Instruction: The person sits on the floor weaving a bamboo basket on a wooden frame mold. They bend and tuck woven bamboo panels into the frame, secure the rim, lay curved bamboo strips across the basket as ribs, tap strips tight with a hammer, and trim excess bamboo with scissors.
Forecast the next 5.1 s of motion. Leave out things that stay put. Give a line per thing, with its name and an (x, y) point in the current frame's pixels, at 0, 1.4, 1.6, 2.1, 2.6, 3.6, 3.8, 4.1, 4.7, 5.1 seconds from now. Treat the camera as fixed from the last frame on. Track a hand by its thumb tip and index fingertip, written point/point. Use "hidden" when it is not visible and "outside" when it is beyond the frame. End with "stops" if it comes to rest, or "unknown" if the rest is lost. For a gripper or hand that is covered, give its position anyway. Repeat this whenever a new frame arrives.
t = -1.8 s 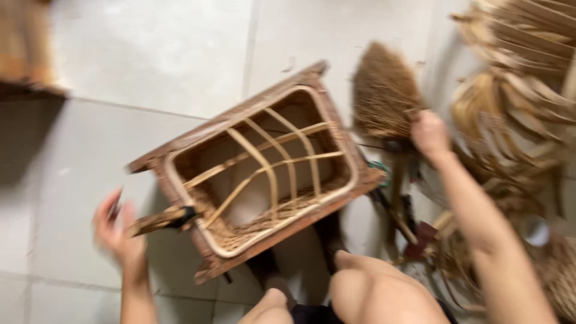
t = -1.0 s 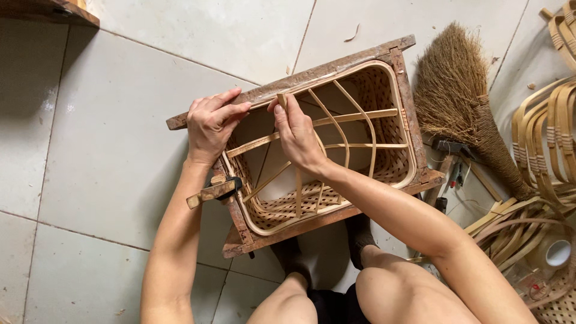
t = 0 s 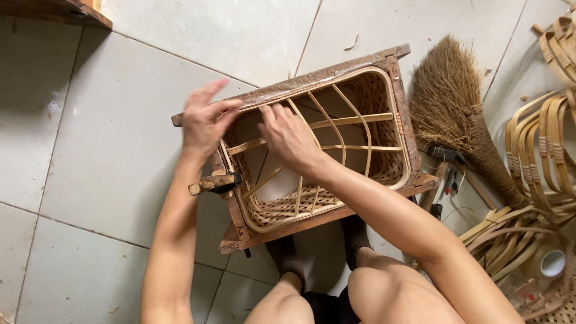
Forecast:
wooden frame mold with woven basket: (308, 149) (269, 154) (279, 153) (304, 143) (311, 138) (309, 140) (309, 145) (303, 148) (299, 149) (305, 146)
wooden-handled hammer: (436, 180) (439, 203) (444, 203) (481, 203) (274, 179) (306, 102) (393, 90) (429, 110) (439, 222) (383, 227)
short curved bamboo strip: (300, 180) (296, 159) stops
left hand: (231, 111)/(229, 103) (216, 217)/(200, 189) (221, 216)/(209, 193) (243, 210)/(225, 181) (250, 201)/(228, 173) (252, 208)/(227, 178) (252, 215)/(228, 180) (246, 212)/(226, 184) stops
right hand: (259, 124)/(263, 109) (417, 195)/(432, 192) (425, 188)/(436, 185) (458, 196)/(470, 194) (285, 182)/(270, 162) (315, 113)/(305, 87) (387, 104)/(392, 76) (415, 118)/(429, 93) (431, 222)/(441, 202) (383, 231)/(377, 213)

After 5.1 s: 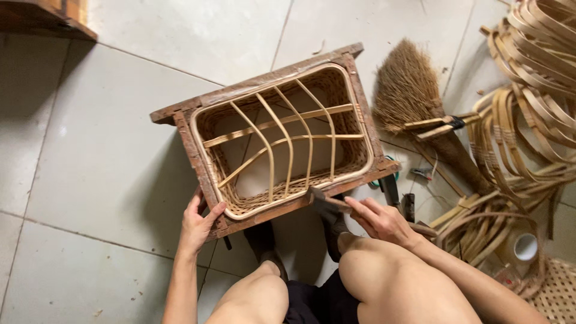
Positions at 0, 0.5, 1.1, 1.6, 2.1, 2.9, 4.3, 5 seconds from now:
wooden frame mold with woven basket: (281, 142) (286, 138) (287, 133) (284, 143) (286, 148) (290, 153) (282, 142) (274, 159)
wooden-handled hammer: (351, 209) (306, 212) (261, 208) (395, 77) (390, 100) (387, 98) (394, 118) (394, 118)
short curved bamboo strip: (310, 135) (310, 135) (310, 135) (310, 135) (310, 135) (310, 135) (303, 140) (359, 161)
short curved bamboo strip: (331, 124) (331, 124) (331, 124) (331, 124) (331, 124) (331, 124) (315, 148) (404, 104)
left hand: (226, 205)/(208, 181) (200, 190)/(206, 179) (208, 187)/(207, 177) (196, 142)/(181, 119) (222, 125)/(214, 102) (225, 139)/(214, 114) (221, 113)/(218, 108) (208, 125)/(204, 118)
right hand: (356, 217)/(348, 199) (318, 218)/(298, 203) (278, 209)/(261, 193) (392, 98)/(407, 82) (385, 113)/(399, 99) (388, 113)/(398, 99) (275, 105)/(282, 102) (383, 103)/(381, 105)

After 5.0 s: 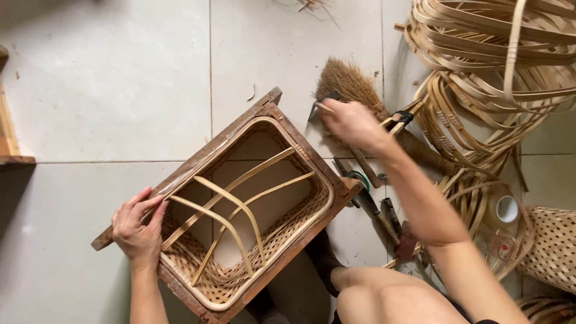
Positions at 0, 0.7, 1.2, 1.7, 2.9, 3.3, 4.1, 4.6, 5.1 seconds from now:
wooden frame mold with woven basket: (243, 212) (246, 206) (245, 190) (249, 182) (244, 193) (246, 193) (238, 197) stops
wooden clamp with black band: (399, 121) (398, 117) (316, 118) (118, 275) (152, 284) stops
short curved bamboo strip: (228, 225) (228, 225) (228, 225) (228, 225) (228, 225) (228, 225) (292, 179) hidden hidden
short curved bamboo strip: (247, 210) (247, 210) (247, 210) (247, 210) (249, 188) (254, 192) hidden hidden hidden
short curved bamboo strip: (325, 189) (379, 189) (379, 189) (379, 189) (379, 189) (379, 189) hidden hidden hidden
short curved bamboo strip: (347, 121) (379, 174) stops
left hand: (165, 202)/(158, 197) (160, 203)/(155, 197) (204, 276)/(178, 270) (203, 266)/(180, 263) (155, 196)/(148, 186) (167, 190)/(162, 184) (140, 201)/(134, 192) (215, 170)/(202, 157) (210, 171)/(205, 160)
right hand: (329, 122)/(328, 123) (375, 148)/(361, 121) (300, 128)/(272, 93) (107, 256)/(72, 264) (207, 154)/(218, 140) (211, 165)/(224, 165) (266, 135)/(268, 153) (357, 147)/(361, 145) (219, 148)/(223, 162)

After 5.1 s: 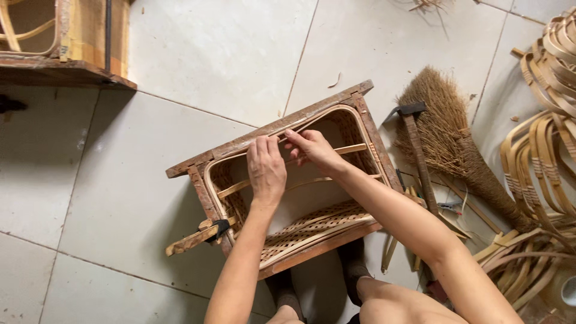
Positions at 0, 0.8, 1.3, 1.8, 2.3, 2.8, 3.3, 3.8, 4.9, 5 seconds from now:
wooden frame mold with woven basket: (292, 184) (299, 181) (299, 182) (281, 199) (267, 193) (283, 188) (298, 179) (300, 177) (306, 174) (306, 174)
black-bladed knife with wooden handle: (432, 263) (432, 263) (432, 263) (432, 263) (432, 263) (431, 256) (422, 238) (454, 223) (279, 125) (276, 122)
left hand: (274, 151)/(273, 139) (283, 163)/(282, 142) (276, 160)/(280, 138) (266, 177)/(269, 154) (250, 184)/(250, 165) (264, 172)/(261, 145) (274, 154)/(274, 138) (280, 154)/(277, 135) (295, 154)/(288, 143) (295, 155)/(289, 145)
right hand: (290, 132)/(288, 146) (293, 136)/(292, 149) (293, 135)/(294, 148) (339, 162)/(333, 159) (431, 253)/(431, 249) (411, 246)/(419, 239) (411, 243)/(424, 225) (446, 221)/(446, 212) (242, 141)/(252, 135) (237, 141)/(248, 135)

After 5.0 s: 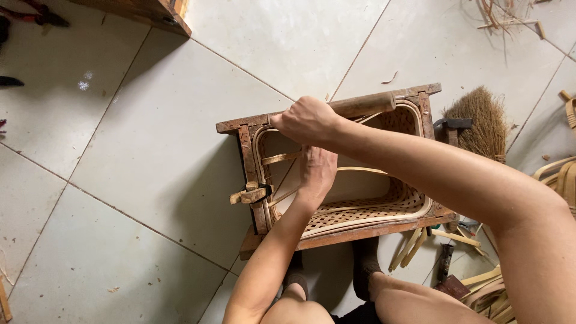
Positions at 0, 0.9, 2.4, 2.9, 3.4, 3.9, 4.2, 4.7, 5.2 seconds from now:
wooden frame mold with woven basket: (338, 169) (339, 171) (338, 172) (332, 175) (334, 175) (335, 176) (331, 176) (330, 182) (329, 182)
black-bladed knife with wooden handle: (337, 110) (337, 105) (359, 106) (368, 111) (357, 111) (402, 106) (386, 104) (403, 103) (412, 100)
left hand: (332, 148)/(328, 136) (330, 148)/(326, 137) (323, 147)/(324, 128) (321, 148)/(322, 130) (321, 152)/(324, 133) (319, 151)/(327, 133) (309, 157)/(322, 133) stops
right hand: (283, 121)/(295, 117) (294, 119)/(301, 112) (323, 130)/(328, 120) (329, 122)/(338, 124) (317, 127)/(321, 116) (364, 113)/(369, 114) (343, 114)/(353, 114) (367, 113)/(378, 115) (376, 114)/(381, 107)

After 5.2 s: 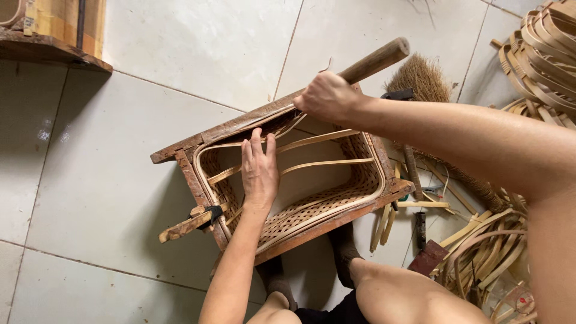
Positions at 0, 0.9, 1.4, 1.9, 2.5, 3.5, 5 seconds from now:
wooden frame mold with woven basket: (288, 176) (283, 173) (276, 179) (280, 177) (286, 170) (279, 175) (287, 172)
black-bladed knife with wooden handle: (347, 76) (433, 107) (435, 163) stops
green-handled scissors: hidden (397, 178) (397, 178) (397, 178) hidden hidden (314, 134)
short flat bamboo strip: hidden (390, 216) (399, 200) (423, 172) (387, 172) (422, 209) (395, 237)
left hand: (260, 159)/(268, 134) (260, 143)/(263, 131) (333, 242)/(326, 216) (329, 223)/(328, 215) (294, 164)/(287, 139) (265, 153)/(269, 131) (283, 157)/(274, 133)
right hand: (317, 98)/(321, 90) (419, 91)/(419, 92) (393, 202)/(399, 190) (418, 180)/(416, 176) (378, 177)/(371, 170) (432, 181)/(418, 177) (319, 145)/(322, 121)

